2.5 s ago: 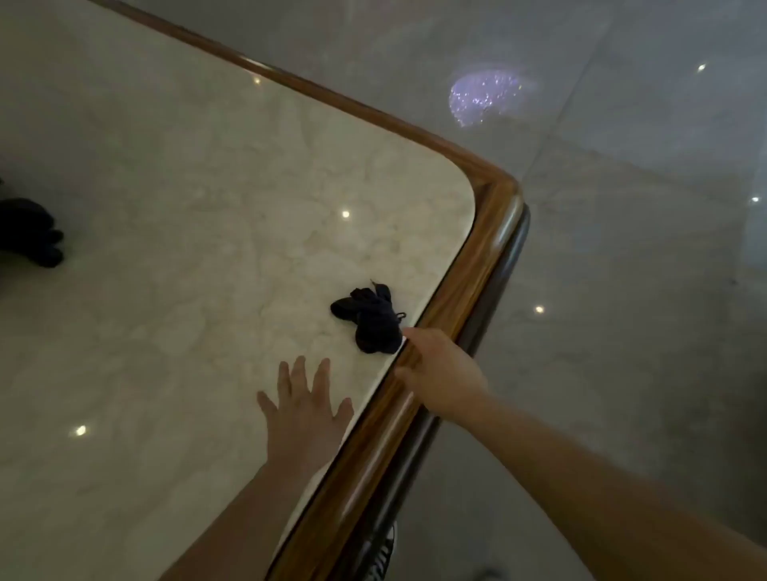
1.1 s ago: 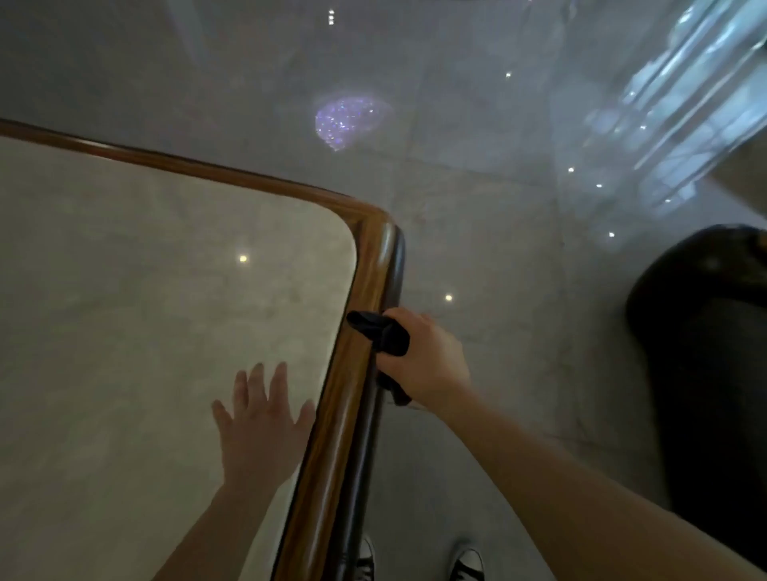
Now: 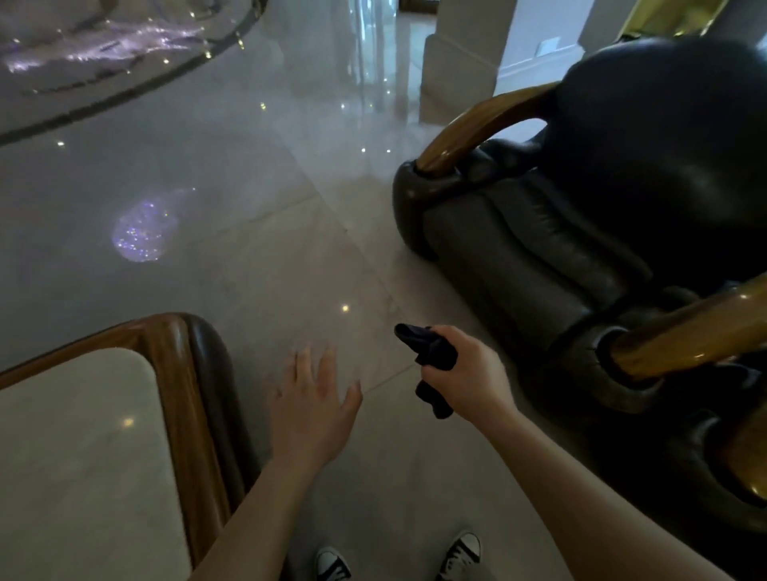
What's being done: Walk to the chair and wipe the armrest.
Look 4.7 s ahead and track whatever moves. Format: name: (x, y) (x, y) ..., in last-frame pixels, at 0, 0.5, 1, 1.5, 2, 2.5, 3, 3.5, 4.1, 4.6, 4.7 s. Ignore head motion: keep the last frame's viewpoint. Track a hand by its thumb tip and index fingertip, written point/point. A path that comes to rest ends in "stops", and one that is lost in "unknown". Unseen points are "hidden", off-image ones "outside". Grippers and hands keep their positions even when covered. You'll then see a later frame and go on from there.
dark navy cloth: (433, 356) (659, 350) (766, 353) outside outside outside outside outside outside outside outside
left hand: (355, 379)/(329, 345) (548, 347)/(532, 302) (660, 317)/(654, 284) (740, 323)/(746, 291) outside outside outside outside outside outside outside
right hand: (426, 366)/(425, 328) (638, 356)/(656, 322) (743, 355)/outside outside outside outside outside outside outside outside outside

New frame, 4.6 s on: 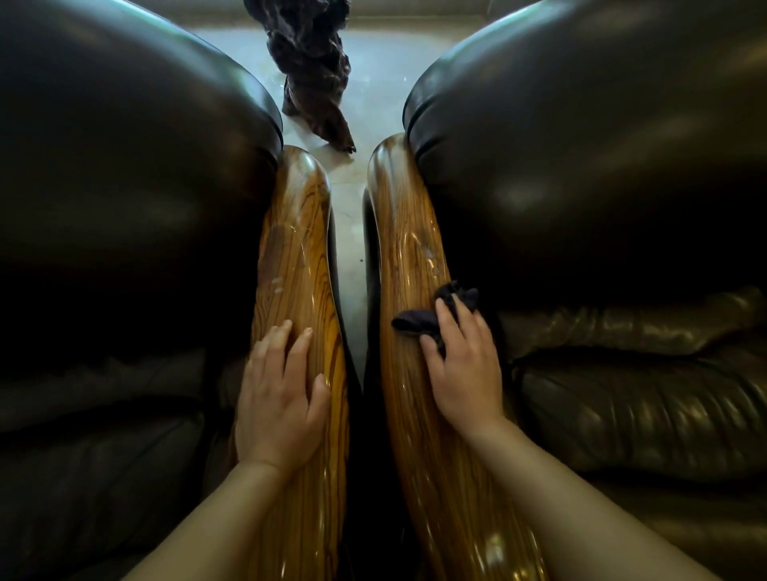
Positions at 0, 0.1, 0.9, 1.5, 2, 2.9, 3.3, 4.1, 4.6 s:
dark navy cloth: (439, 314) (430, 300) (436, 295) (423, 268) (417, 251) (392, 247) (413, 248) (375, 293) (405, 214)
right hand: (427, 336)/(441, 301) (417, 320)/(433, 285) (429, 316)/(441, 282) (411, 289)/(425, 257) (406, 270)/(417, 239) (387, 262)/(389, 242) (404, 273)/(414, 237) (379, 313)/(368, 288) (401, 233)/(417, 203)

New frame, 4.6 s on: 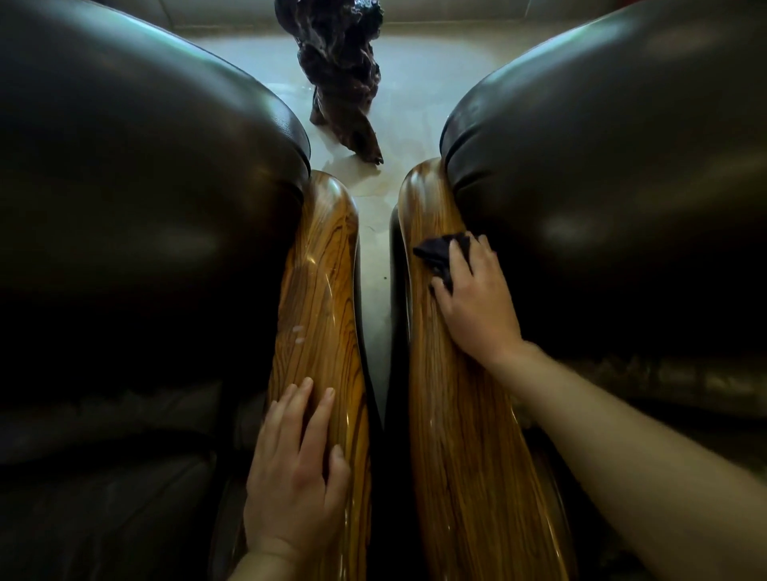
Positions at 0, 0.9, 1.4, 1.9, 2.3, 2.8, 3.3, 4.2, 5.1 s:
dark navy cloth: (441, 255) (457, 375) (447, 455) (317, 378) (300, 366) (301, 345) (287, 303) (298, 345) (320, 281)
left hand: (338, 447)/(329, 392) (336, 449)/(325, 393) (339, 495)/(322, 431) (314, 487)/(304, 434) (311, 488)/(306, 433) (312, 490)/(307, 434) (314, 491)/(308, 433) (315, 492)/(309, 434) (335, 436)/(314, 381)
right hand: (436, 278)/(455, 243) (456, 410)/(467, 359) (447, 503)/(448, 443) (327, 394)/(325, 355) (313, 388)/(301, 355) (310, 365)/(301, 332) (291, 321)/(289, 286) (288, 345)/(289, 319) (305, 279)/(346, 248)

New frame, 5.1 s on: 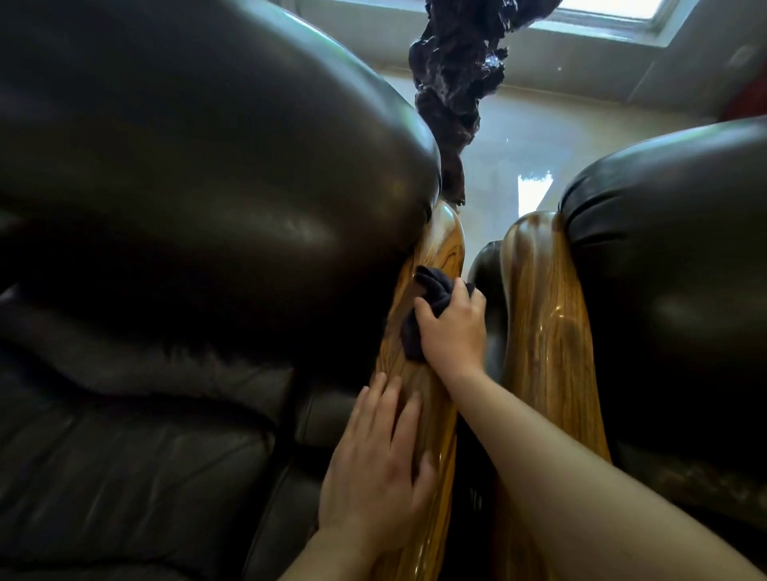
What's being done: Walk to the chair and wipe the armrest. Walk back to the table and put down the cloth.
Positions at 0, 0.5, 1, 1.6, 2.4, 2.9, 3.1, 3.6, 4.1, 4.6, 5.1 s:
dark navy cloth: (430, 300) (418, 270) (398, 316) (368, 412) (379, 499) (321, 560) outside outside hidden hidden hidden
left hand: (428, 455)/(415, 394) (422, 455)/(417, 399) (415, 449)/(409, 409) outside/(354, 555) outside outside outside outside unknown
right hand: (420, 294)/(461, 275) (406, 264)/(424, 241) (395, 319)/(407, 285) (365, 430)/(379, 381) (381, 505)/(384, 454) (319, 578)/(323, 504) outside outside unknown

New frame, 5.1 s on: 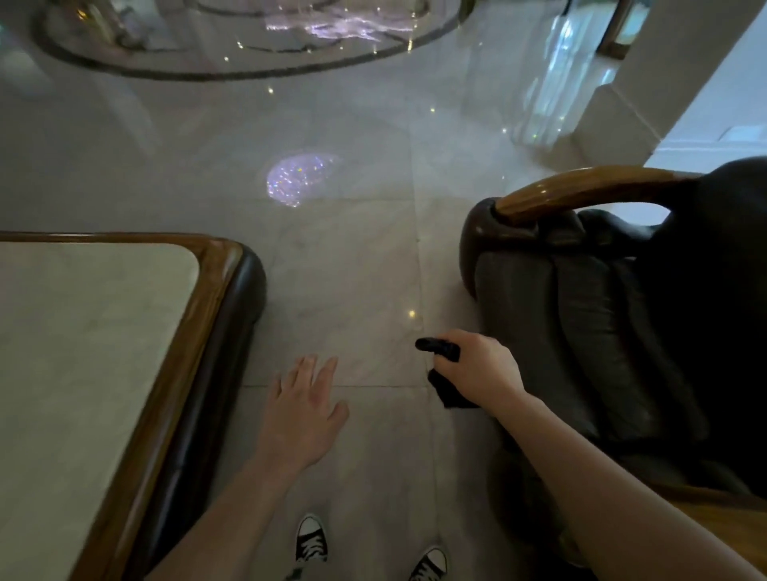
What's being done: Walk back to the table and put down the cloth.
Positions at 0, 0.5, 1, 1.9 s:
dark navy cloth: (445, 367) (273, 340) (182, 309) (103, 354)
left hand: (345, 398)/(332, 356) (167, 399)/(154, 367) (94, 380)/(76, 360) (72, 410)/(53, 408)
right hand: (438, 354)/(431, 345) (265, 330)/(264, 325) (175, 302)/(170, 303) (95, 353)/(95, 347)

